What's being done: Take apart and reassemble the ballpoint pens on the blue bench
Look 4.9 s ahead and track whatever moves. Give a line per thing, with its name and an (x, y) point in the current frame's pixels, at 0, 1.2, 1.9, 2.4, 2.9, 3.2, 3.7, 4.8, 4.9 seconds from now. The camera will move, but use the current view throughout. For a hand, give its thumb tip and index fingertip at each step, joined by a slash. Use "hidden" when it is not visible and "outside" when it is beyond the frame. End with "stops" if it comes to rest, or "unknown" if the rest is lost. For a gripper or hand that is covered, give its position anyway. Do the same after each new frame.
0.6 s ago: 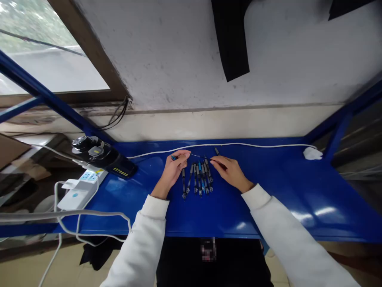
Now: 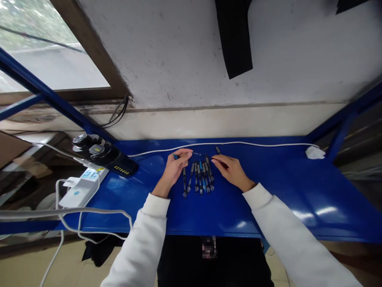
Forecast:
blue ballpoint pen: (181, 156) (183, 156) (184, 157) (188, 157) (194, 158) (195, 158) (196, 159) (193, 156) (194, 156)
left hand: (193, 154)/(192, 152) (193, 155)/(194, 149) (176, 143)/(188, 144) (180, 143)/(192, 146) (185, 146)/(199, 151) (189, 147)/(201, 152) (205, 161)/(205, 158) (195, 152)/(196, 156) (199, 154)/(199, 158)
right hand: (214, 162)/(210, 159) (213, 163)/(210, 160) (211, 165)/(207, 163) (210, 166)/(206, 165) (210, 165)/(207, 164) (210, 165)/(207, 164) (210, 166)/(211, 162) (210, 165)/(210, 165) (209, 166)/(209, 167)

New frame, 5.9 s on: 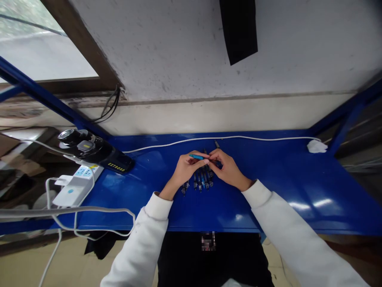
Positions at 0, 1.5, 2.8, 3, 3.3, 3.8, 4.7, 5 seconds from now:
left hand: (210, 161)/(210, 157) (205, 158)/(205, 154) (202, 155)/(202, 154) (201, 155)/(202, 154) (201, 154)/(202, 153) (201, 154)/(202, 153) (201, 156)/(204, 156) (205, 158)/(209, 155)
right hand: (208, 162)/(211, 162) (209, 160)/(212, 165) (207, 163)/(210, 165) (206, 163)/(209, 163) (208, 161)/(209, 167) (206, 164)/(211, 163) (210, 160)/(211, 169) (207, 172)/(209, 179)

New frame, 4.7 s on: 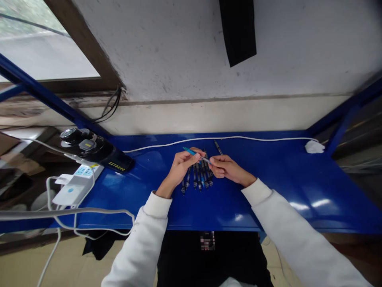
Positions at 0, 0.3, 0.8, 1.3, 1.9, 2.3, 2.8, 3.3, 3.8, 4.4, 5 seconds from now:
blue ballpoint pen: (196, 155) (200, 157) (226, 141) (232, 157) (235, 155) (234, 153) (245, 150) (251, 146) (233, 142) (221, 151) (228, 154)
grey ballpoint pen: (183, 185) (183, 185) (183, 185) (183, 185) (183, 185) (183, 185) (183, 185) (183, 185) (187, 178) (194, 174) (195, 169)
left hand: (200, 155)/(204, 155) (204, 157)/(208, 155) (178, 140)/(183, 145) (181, 142)/(185, 147) (181, 142)/(186, 147) (184, 146)/(184, 149) (188, 158)/(178, 165) (186, 161)/(181, 165) (174, 146)/(170, 158) (181, 146)/(178, 157) (180, 145)/(179, 156)
right hand: (209, 159)/(211, 169) (207, 171)/(209, 178) (214, 155)/(214, 156) (214, 153)/(208, 161) (218, 150)/(215, 164) (219, 149)/(220, 163) (233, 141)/(224, 148) (238, 138)/(232, 144) (231, 145)/(234, 133) (220, 155)/(224, 158) (224, 160)/(231, 162)

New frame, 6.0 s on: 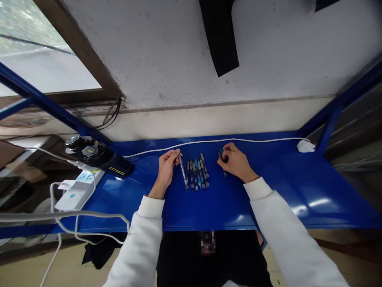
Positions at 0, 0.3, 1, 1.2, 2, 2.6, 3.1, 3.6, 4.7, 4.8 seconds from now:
grey ballpoint pen: (183, 168) (183, 168) (198, 155) (212, 145) (201, 157) (199, 155) (199, 156) (199, 157) (190, 151) (186, 150)
left hand: (180, 149)/(181, 157) (180, 149)/(182, 156) (190, 153)/(193, 153) (188, 152)/(191, 153) (195, 152)/(199, 148) (197, 153)/(199, 151) (199, 154)/(198, 159) (203, 157)/(202, 155) (188, 149)/(189, 147) (184, 148)/(185, 144)
right hand: (220, 159)/(226, 162) (221, 160)/(226, 161) (208, 159)/(207, 165) (217, 149)/(214, 158) (207, 157)/(212, 170) (206, 159)/(204, 167) (206, 160)/(208, 165) (206, 161)/(207, 159) stops

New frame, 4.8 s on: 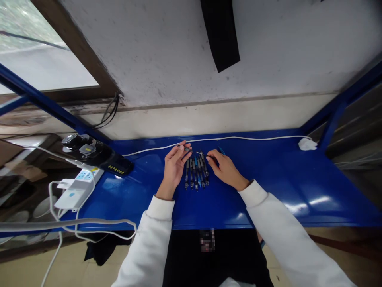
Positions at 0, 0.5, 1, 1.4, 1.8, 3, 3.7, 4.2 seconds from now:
grey ballpoint pen: (186, 148) (181, 147) (187, 149) (189, 150) (192, 151) (187, 152) (181, 145) (177, 145)
left hand: (183, 146)/(185, 142) (175, 144)/(178, 141) (186, 147)/(187, 144) (188, 148)/(189, 144) (196, 152)/(197, 148) (197, 151)/(196, 153) (179, 145)/(178, 150) (176, 143)/(176, 149)
right hand: (208, 158)/(207, 158) (208, 159)/(207, 159) (207, 159)/(204, 160) (207, 159)/(204, 159) (207, 159)/(205, 159) (208, 158)/(208, 157) (210, 157)/(210, 156) (228, 174)/(239, 172)

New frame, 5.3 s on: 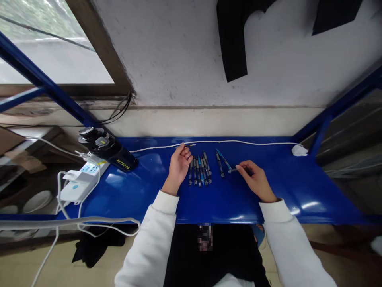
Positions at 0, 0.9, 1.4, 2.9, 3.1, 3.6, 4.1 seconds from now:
grey ballpoint pen: (186, 146) (185, 147) (187, 147) (200, 153) stops
thin pen refill: (233, 170) (204, 151) (206, 152) hidden hidden hidden hidden
left hand: (185, 143)/(183, 150) (193, 144)/(192, 153) (196, 147)/(196, 153) (209, 156)/(207, 156) (207, 154)/(205, 154) (204, 153)/(203, 152) (204, 154)/(203, 153)
right hand: (237, 166)/(239, 168) (209, 153)/(208, 156) (207, 155)/(205, 159) (206, 159)/(209, 160) (205, 158)/(207, 158) (206, 158)/(205, 156) (208, 156)/(209, 162)

